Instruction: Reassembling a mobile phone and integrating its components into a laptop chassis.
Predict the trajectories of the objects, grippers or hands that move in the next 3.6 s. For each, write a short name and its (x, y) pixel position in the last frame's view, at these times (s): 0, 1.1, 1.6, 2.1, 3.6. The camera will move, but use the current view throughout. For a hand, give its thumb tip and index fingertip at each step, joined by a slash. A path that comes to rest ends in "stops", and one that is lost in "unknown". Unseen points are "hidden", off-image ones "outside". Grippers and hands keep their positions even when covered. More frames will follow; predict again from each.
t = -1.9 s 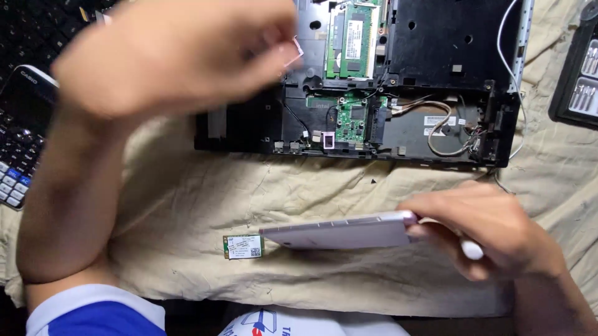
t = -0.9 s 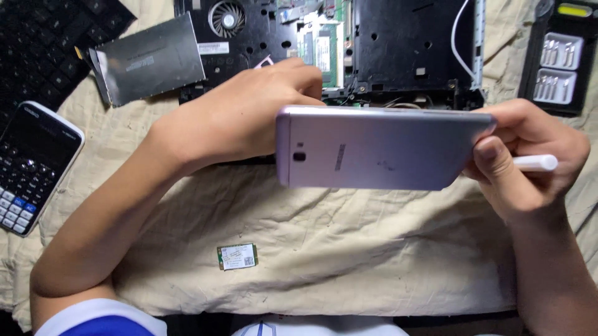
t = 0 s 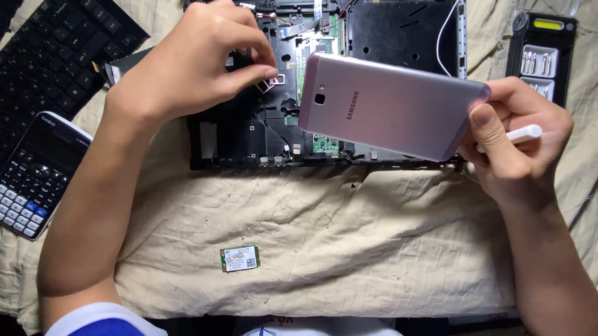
pink Samsung phone body: (392, 107) (336, 146) (328, 152) (318, 167) (406, 96)
pink phone back cover: (387, 107) (341, 147) (336, 152) (326, 170) (209, 38)
white precision screwdriver: (512, 137) (458, 162) (450, 163) (425, 165) (529, 118)
left hand: (270, 71)/(270, 60) (359, 182)/(376, 114) (350, 194)/(375, 115) (365, 206)/(367, 117) (174, 80)/(178, 32)
right hand: (474, 108)/(467, 110) (414, 147)/(402, 141) (408, 152)/(393, 145) (383, 156)/(367, 151) (494, 86)/(479, 84)

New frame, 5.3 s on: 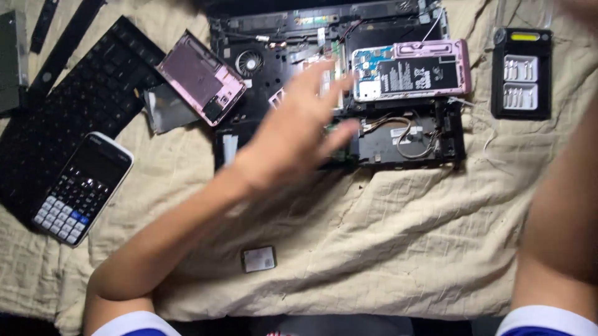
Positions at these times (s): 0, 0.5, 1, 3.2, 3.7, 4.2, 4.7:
white precision screwdriver: hidden (451, 6) (399, 10) hidden hidden (384, 11) (392, 1)
left hand: (350, 120)/(349, 70) (362, 131)/(366, 75) (366, 129)/(369, 69) (384, 155)/(368, 63) stops

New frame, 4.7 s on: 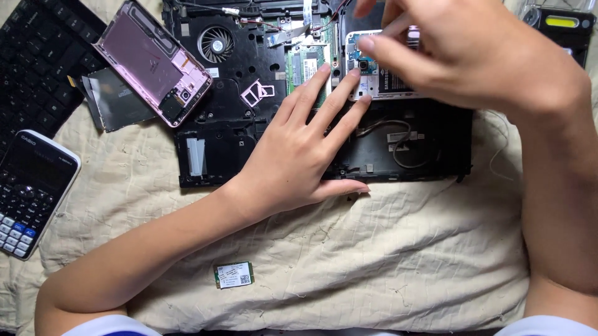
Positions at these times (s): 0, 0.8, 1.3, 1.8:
right hand: (379, 33)/(373, 18) (364, 33)/(365, 13) (378, 46)/(363, 15) (366, 36)/(372, 26)

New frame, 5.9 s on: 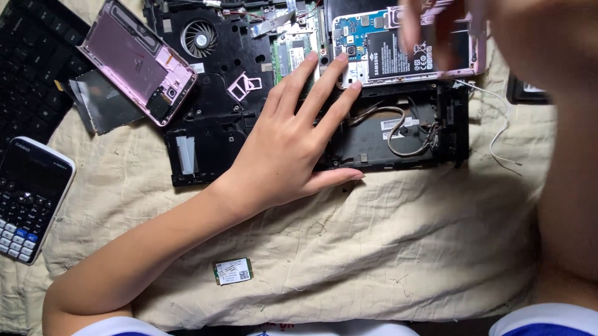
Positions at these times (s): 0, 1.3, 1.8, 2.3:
left hand: (368, 170)/(357, 81) (358, 161)/(351, 76) (382, 122)/(383, 41) (381, 122)/(384, 46)

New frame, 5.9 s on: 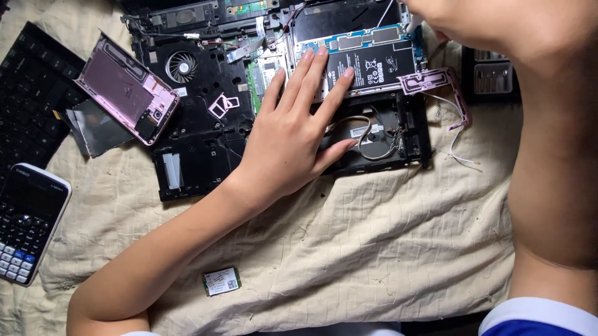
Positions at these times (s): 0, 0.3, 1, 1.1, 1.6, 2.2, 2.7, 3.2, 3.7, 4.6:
white precision screwdriver: hidden (412, 22) outside outside (418, 21) (433, 8) (432, 6) (430, 8) (421, 21) (418, 21)

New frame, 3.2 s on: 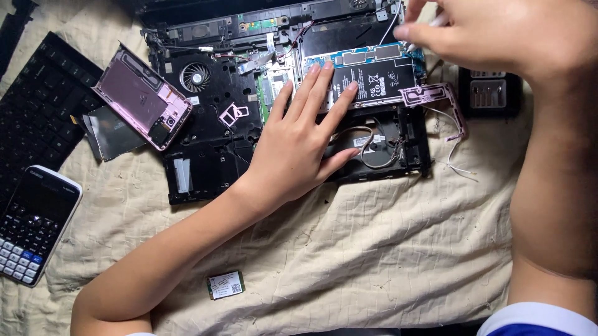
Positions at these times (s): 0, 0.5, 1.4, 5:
white precision screwdriver: (432, 25) (423, 37) (421, 37) hidden

